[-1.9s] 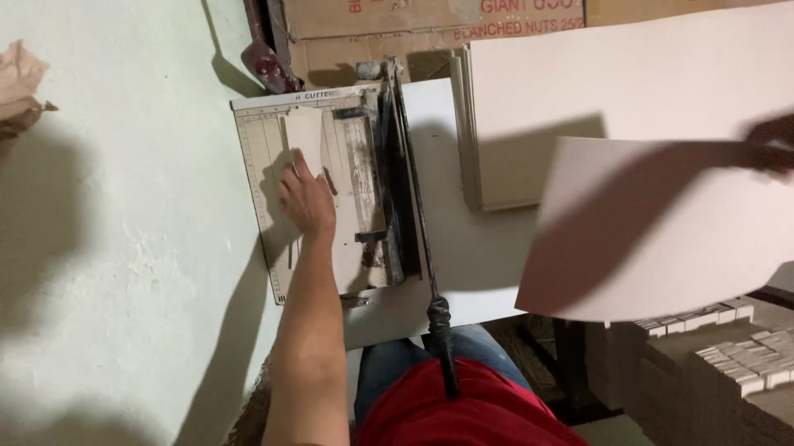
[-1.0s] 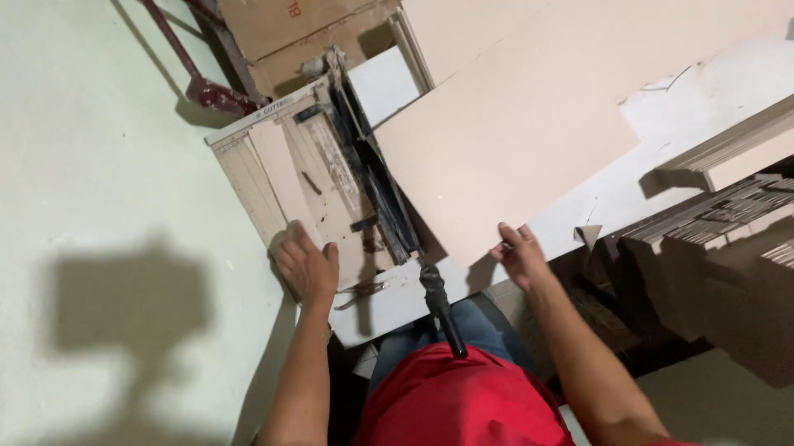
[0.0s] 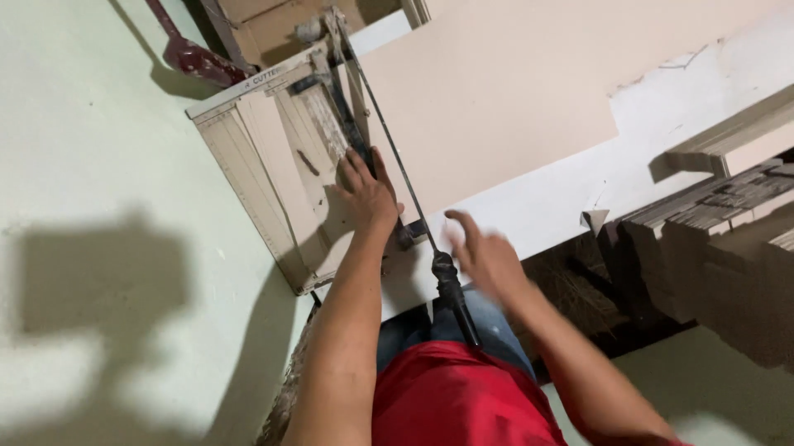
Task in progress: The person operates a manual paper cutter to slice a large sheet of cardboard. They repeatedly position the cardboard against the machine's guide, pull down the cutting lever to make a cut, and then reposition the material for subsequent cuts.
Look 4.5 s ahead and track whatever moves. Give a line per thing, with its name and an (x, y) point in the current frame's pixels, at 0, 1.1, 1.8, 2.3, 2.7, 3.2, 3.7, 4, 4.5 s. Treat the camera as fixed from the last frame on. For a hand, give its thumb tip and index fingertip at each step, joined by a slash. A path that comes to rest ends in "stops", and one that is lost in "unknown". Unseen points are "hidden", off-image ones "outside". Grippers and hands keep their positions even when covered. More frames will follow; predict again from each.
paper cutter lever with black handle: (411, 192) (411, 192) (411, 192) (405, 177) (412, 193) (412, 193) (412, 190) (406, 175) (408, 184)
large beige cardboard sheet: (484, 105) (487, 114) (467, 104) (476, 100) (476, 96) (468, 105) (457, 111) (466, 107) (466, 107)
narrow cardboard strip: hidden hidden hidden (373, 134) (333, 163) (275, 168) stops
left hand: (400, 206)/(371, 153) (331, 236)/(332, 235) (398, 205)/(372, 150) (400, 204)/(379, 146) (390, 230)/(389, 227) (367, 204)/(360, 175) (404, 214)/(373, 155) (402, 210)/(374, 153) (402, 208)/(383, 165)
right hand: (445, 243)/(448, 231) (503, 181)/(506, 188) (446, 229)/(455, 220) (440, 281)/(448, 236) (485, 191)/(495, 192) (473, 193)/(474, 203) (440, 242)/(449, 225) (446, 276)/(444, 235) (440, 291)/(451, 237)

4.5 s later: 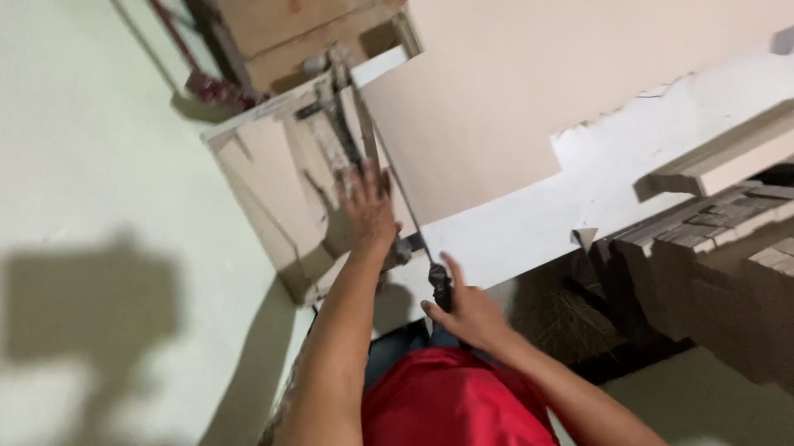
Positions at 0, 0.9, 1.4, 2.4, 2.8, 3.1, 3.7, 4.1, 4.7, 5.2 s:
large beige cardboard sheet: (458, 130) (458, 123) (443, 134) (446, 127) (446, 127) (446, 125) (447, 152) (433, 139) stops
narrow cardboard strip: (376, 159) (284, 188) (280, 190) (280, 190) (280, 190) hidden hidden hidden hidden hidden
narrow cardboard strip: hidden hidden hidden (375, 156) (380, 164) (307, 188) (277, 192) stops
left hand: (398, 223)/(381, 183) (316, 194)/(259, 175) (354, 197)/(326, 162) (397, 220)/(369, 168) (415, 228)/(412, 224) (359, 247)/(362, 247) (352, 234)/(348, 215) (402, 221)/(373, 173) stops
right hand: (433, 301)/(444, 250) (486, 191)/(504, 194) (469, 209)/(472, 213) (441, 292)/(443, 250) (436, 215)/(438, 207) (409, 223)/(403, 204) (476, 210)/(481, 217) (455, 207)/(453, 219) (427, 291)/(435, 253) (426, 303)/(433, 259)

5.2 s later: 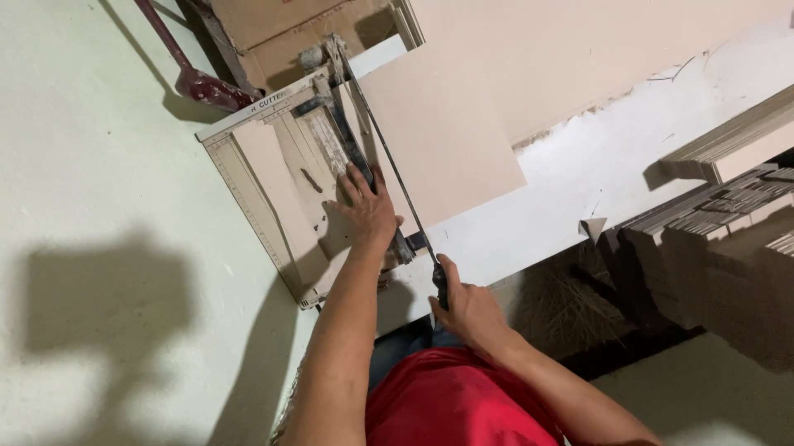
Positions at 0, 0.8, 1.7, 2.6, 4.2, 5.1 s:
large beige cardboard sheet: (440, 133) (444, 129) (422, 140) (434, 131) (412, 148) (419, 138)
narrow cardboard strip: (377, 155) (289, 192) (278, 193) (278, 193) hidden hidden
narrow cardboard strip: hidden hidden hidden (334, 187) (277, 192) (277, 192)
left hand: (402, 221)/(374, 171) (347, 250)/(350, 254) (401, 224)/(372, 173) (386, 252)/(384, 246) (399, 219)/(370, 173) (386, 240)/(387, 241)
right hand: (433, 302)/(439, 256) (484, 200)/(494, 203) (444, 242)/(452, 235) (461, 262)/(456, 248) (437, 246)/(447, 243) (467, 200)/(483, 177)

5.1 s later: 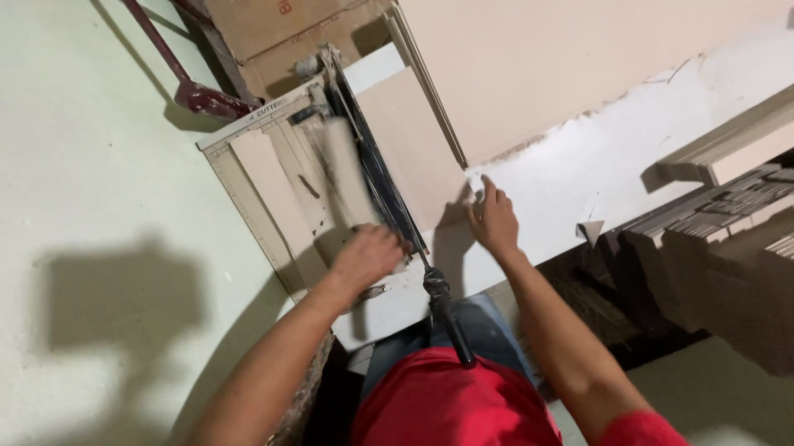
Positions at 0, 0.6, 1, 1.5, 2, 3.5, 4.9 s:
paper cutter lever with black handle: (403, 214) (403, 214) (403, 214) (400, 191) (404, 212) stops
large beige cardboard sheet: (413, 149) (408, 170) (398, 153) (407, 148) (407, 148) (381, 162) (404, 156)
narrow cardboard strip: (350, 180) (277, 192) (277, 192) (277, 192) (277, 192) hidden hidden
narrow cardboard strip: hidden hidden hidden (373, 159) (366, 173) (279, 193) (279, 193)
left hand: (382, 248)/(383, 249) (350, 230)/(355, 212) (400, 228)/(370, 173) (397, 227)/(371, 174) (396, 248)/(400, 238) (399, 222)/(369, 174) (406, 255)/(403, 261)
right hand: (461, 209)/(477, 186) (457, 216)/(455, 200) (448, 204)/(450, 183) (439, 293)/(437, 253) (434, 236)/(444, 215) (423, 198)/(425, 185) (419, 214)/(415, 202)

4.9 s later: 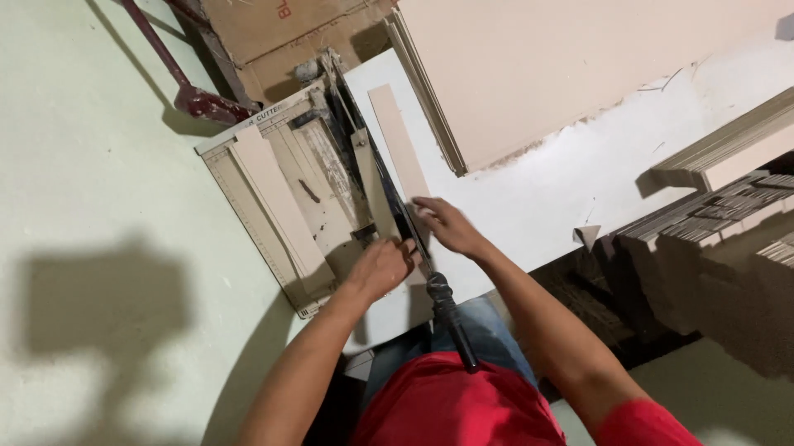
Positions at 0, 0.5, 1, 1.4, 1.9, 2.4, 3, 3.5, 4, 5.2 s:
large beige cardboard sheet: (403, 161) (400, 154) (392, 161) (391, 179) (372, 167) (372, 162) hidden hidden hidden hidden
large beige cardboard sheet: (577, 56) (577, 56) (577, 56) (577, 56) (577, 56) (577, 56) (577, 56) (577, 56) (577, 56) (608, 39)
narrow cardboard strip: (376, 190) (351, 219) (273, 198) (275, 195) (275, 194) (275, 194) (275, 194) hidden hidden hidden
narrow cardboard strip: hidden hidden hidden hidden hidden hidden (372, 167) (278, 194) stops
left hand: (405, 260)/(402, 265) (364, 284)/(369, 285) (325, 250)/(319, 233) (305, 231)/(267, 200) (397, 223)/(371, 176) (396, 232)/(363, 179) (402, 224)/(397, 195) (325, 268)/(331, 270) (310, 219)/(268, 201) (470, 164)/(466, 173)
right hand: (418, 218)/(414, 207) (410, 213)/(408, 194) (420, 200)/(433, 185) (415, 214)/(411, 196) (408, 198)/(395, 186) (421, 316)/(436, 260) (431, 325)/(441, 267) (469, 278)/(474, 257) (521, 158)/(525, 155) (559, 142)/(566, 154)

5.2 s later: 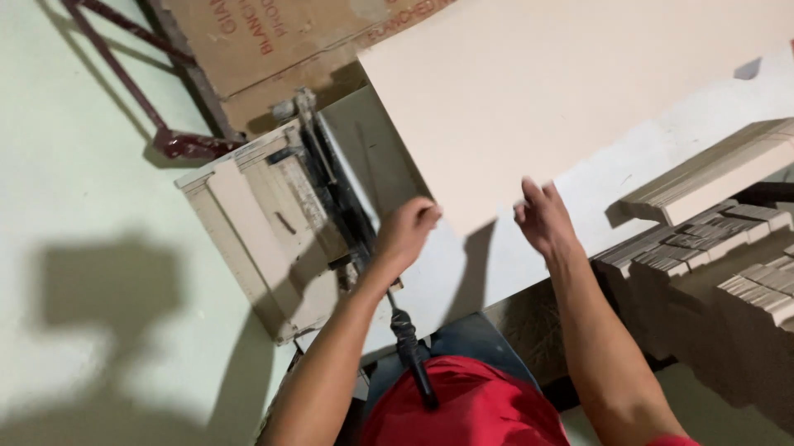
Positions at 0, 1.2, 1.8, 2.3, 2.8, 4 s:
paper cutter lever with black handle: (372, 254) (372, 254) (369, 233) (375, 250) stops
large beige cardboard sheet: (564, 87) (512, 151) (525, 151) (528, 140) (511, 149) (512, 159)
narrow cardboard strip: hidden hidden (345, 207) (274, 233) (243, 233) (243, 233)
left hand: (429, 207)/(427, 214) (367, 255)/(338, 206) (365, 253)/(337, 202) (330, 282)/(331, 284) (336, 260)/(328, 230) (388, 262)/(375, 240)
right hand: (523, 180)/(530, 191) (430, 248)/(431, 258) (407, 331)/(412, 289) (453, 242)/(469, 241) (440, 244)/(445, 260) (394, 338)/(412, 293)

